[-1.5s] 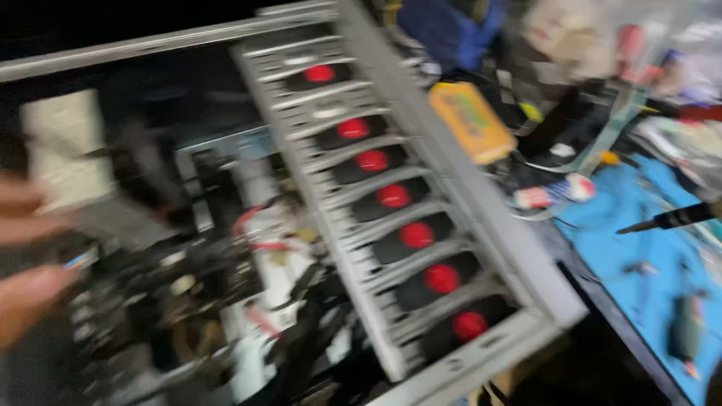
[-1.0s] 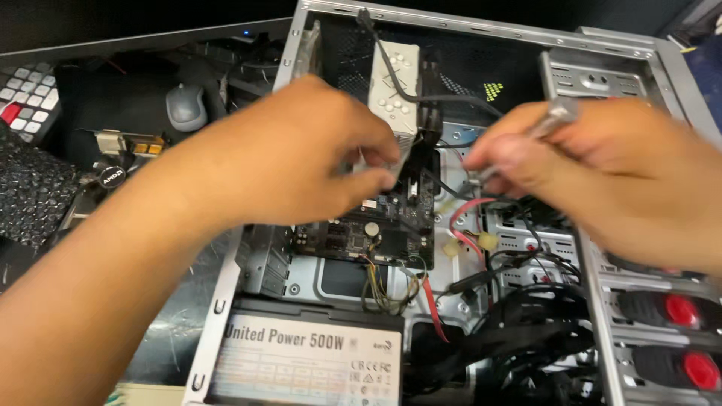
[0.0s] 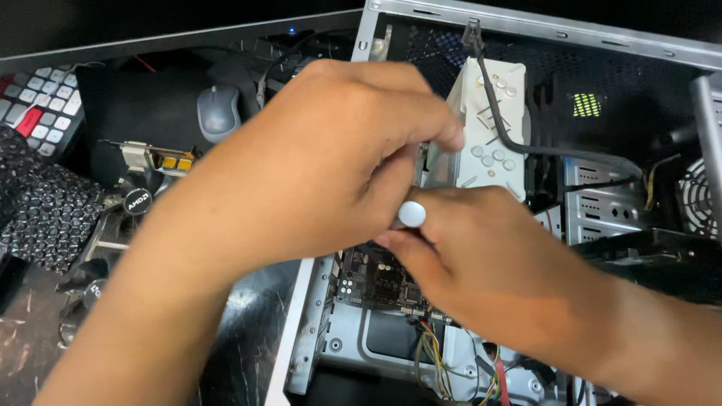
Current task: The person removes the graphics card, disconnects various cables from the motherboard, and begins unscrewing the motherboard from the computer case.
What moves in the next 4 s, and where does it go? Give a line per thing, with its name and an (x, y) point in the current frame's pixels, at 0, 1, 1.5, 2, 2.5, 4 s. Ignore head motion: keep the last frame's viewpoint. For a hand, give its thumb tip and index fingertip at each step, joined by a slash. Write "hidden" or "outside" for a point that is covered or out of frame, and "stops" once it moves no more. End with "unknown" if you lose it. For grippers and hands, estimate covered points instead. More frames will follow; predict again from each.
silver precision screwdriver: (411, 214) hidden hidden hidden hidden (365, 229)
left hand: (383, 160)/(446, 162) (408, 166)/(425, 162) (371, 222)/(383, 221) (372, 220)/(361, 229) (375, 217)/(356, 235) (357, 214)/(337, 224)
right hand: (391, 240)/(410, 243) (381, 222)/(399, 242) (378, 225)/(385, 230) (373, 225)/(386, 236) (376, 225)/(397, 242) (354, 244)/(364, 241)

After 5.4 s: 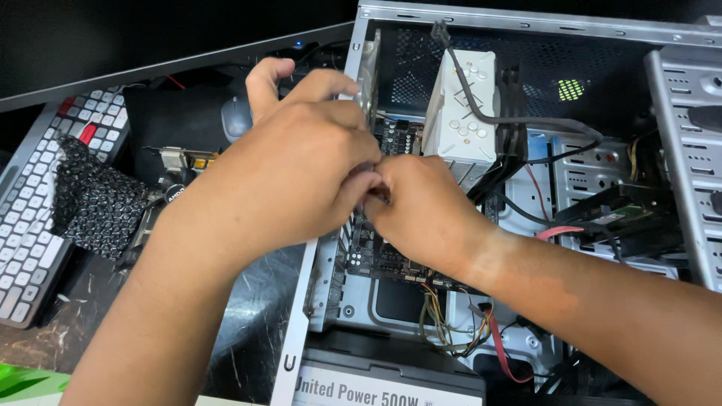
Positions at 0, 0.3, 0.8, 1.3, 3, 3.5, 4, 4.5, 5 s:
silver precision screwdriver: (373, 180) (368, 175) (438, 159) (610, 142) outside outside hidden hidden hidden
left hand: (365, 180)/(347, 186) (371, 194)/(342, 184) (349, 217)/(365, 178) (437, 228)/(422, 221) unknown
right hand: (371, 201)/(382, 217) (381, 200)/(389, 217) (414, 194)/(400, 189) (637, 148)/(629, 119) outside outside unknown

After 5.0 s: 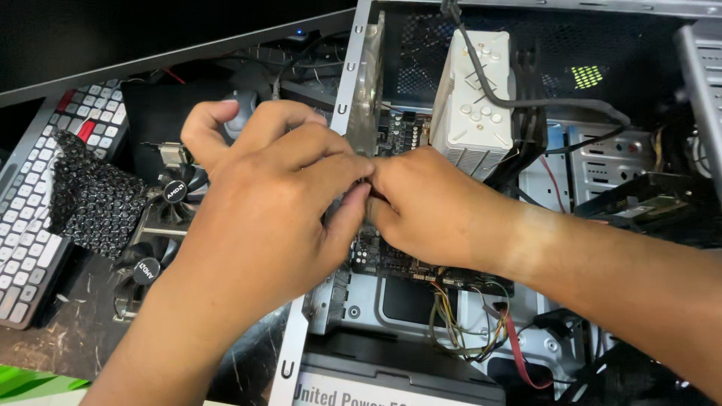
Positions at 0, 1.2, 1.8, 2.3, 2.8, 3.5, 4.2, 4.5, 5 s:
left hand: (355, 187)/(366, 191) (359, 182)/(363, 200) (366, 183)/(362, 202) (357, 196)/(345, 218) (329, 201)/(346, 214) (310, 196)/(334, 224) (341, 228)/(339, 244) (342, 232)/(340, 246) (353, 224)/(356, 229)
right hand: (377, 203)/(382, 213) (374, 208)/(386, 224) (382, 210)/(387, 230) (366, 217)/(378, 231) (362, 226)/(358, 227) (358, 241)/(381, 240) (369, 231)/(389, 243) (380, 231)/(393, 245) (375, 232)/(384, 240)

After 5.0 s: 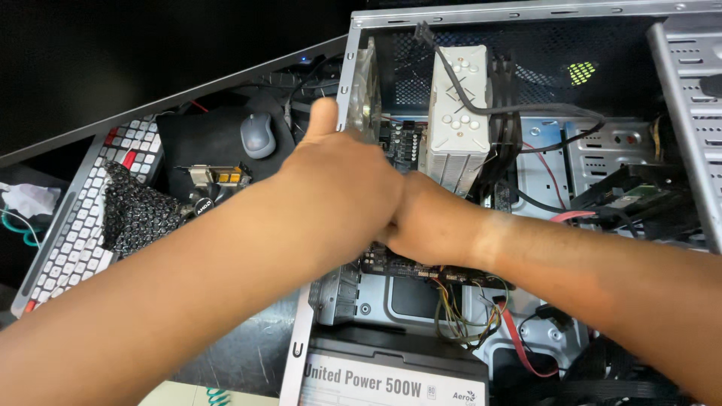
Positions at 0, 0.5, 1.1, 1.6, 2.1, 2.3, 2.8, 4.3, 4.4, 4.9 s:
silver precision screwdriver: hidden hidden (365, 218) hidden hidden hidden (387, 179) outside outside outside
left hand: (349, 221)/(355, 227) (325, 224)/(327, 236) (339, 218)/(326, 230) (353, 221)/(328, 231) (352, 217)/(332, 230) (350, 221)/(337, 231) (355, 218)/(348, 195) (521, 228)/(506, 232) (515, 224)/(502, 228) (445, 209)/(437, 203)
right hand: (375, 229)/(384, 236) (368, 242)/(383, 237) (367, 238)/(371, 235) (367, 233)/(378, 234) (365, 235)/(381, 238) (366, 240)/(374, 237) (376, 222)/(382, 227) (707, 136)/(719, 129) (702, 136)/(715, 127) outside

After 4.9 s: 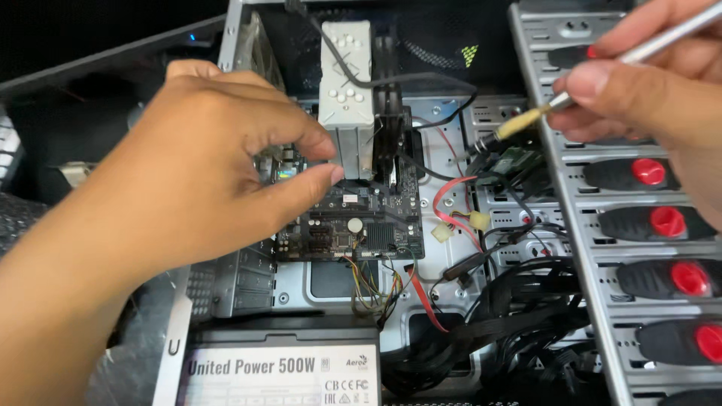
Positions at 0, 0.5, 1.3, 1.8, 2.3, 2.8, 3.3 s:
silver precision screwdriver: (598, 77) (532, 234) (592, 335) (465, 285) (523, 240) (603, 200) outside
left hand: (333, 187)/(326, 181) (339, 290)/(336, 271) (409, 389)/(408, 383) outside/(426, 397) (403, 308)/(398, 277) (454, 250)/(459, 239) (628, 217)/(618, 199)
right hand: (579, 90)/(598, 62) (501, 264)/(486, 263) (531, 341)/(529, 348) (471, 298)/(447, 309) (507, 258)/(478, 264) (668, 193)/(614, 186) outside

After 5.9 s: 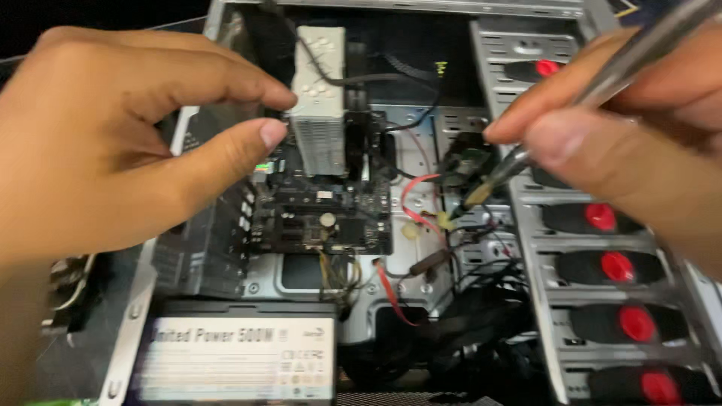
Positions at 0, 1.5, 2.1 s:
silver precision screwdriver: (570, 113) (410, 198) (403, 202)
left hand: (143, 143)/(166, 124) (211, 169)/(246, 169) unknown
right hand: (506, 182)/(484, 184) (390, 215)/(389, 229) (386, 214)/(387, 227)

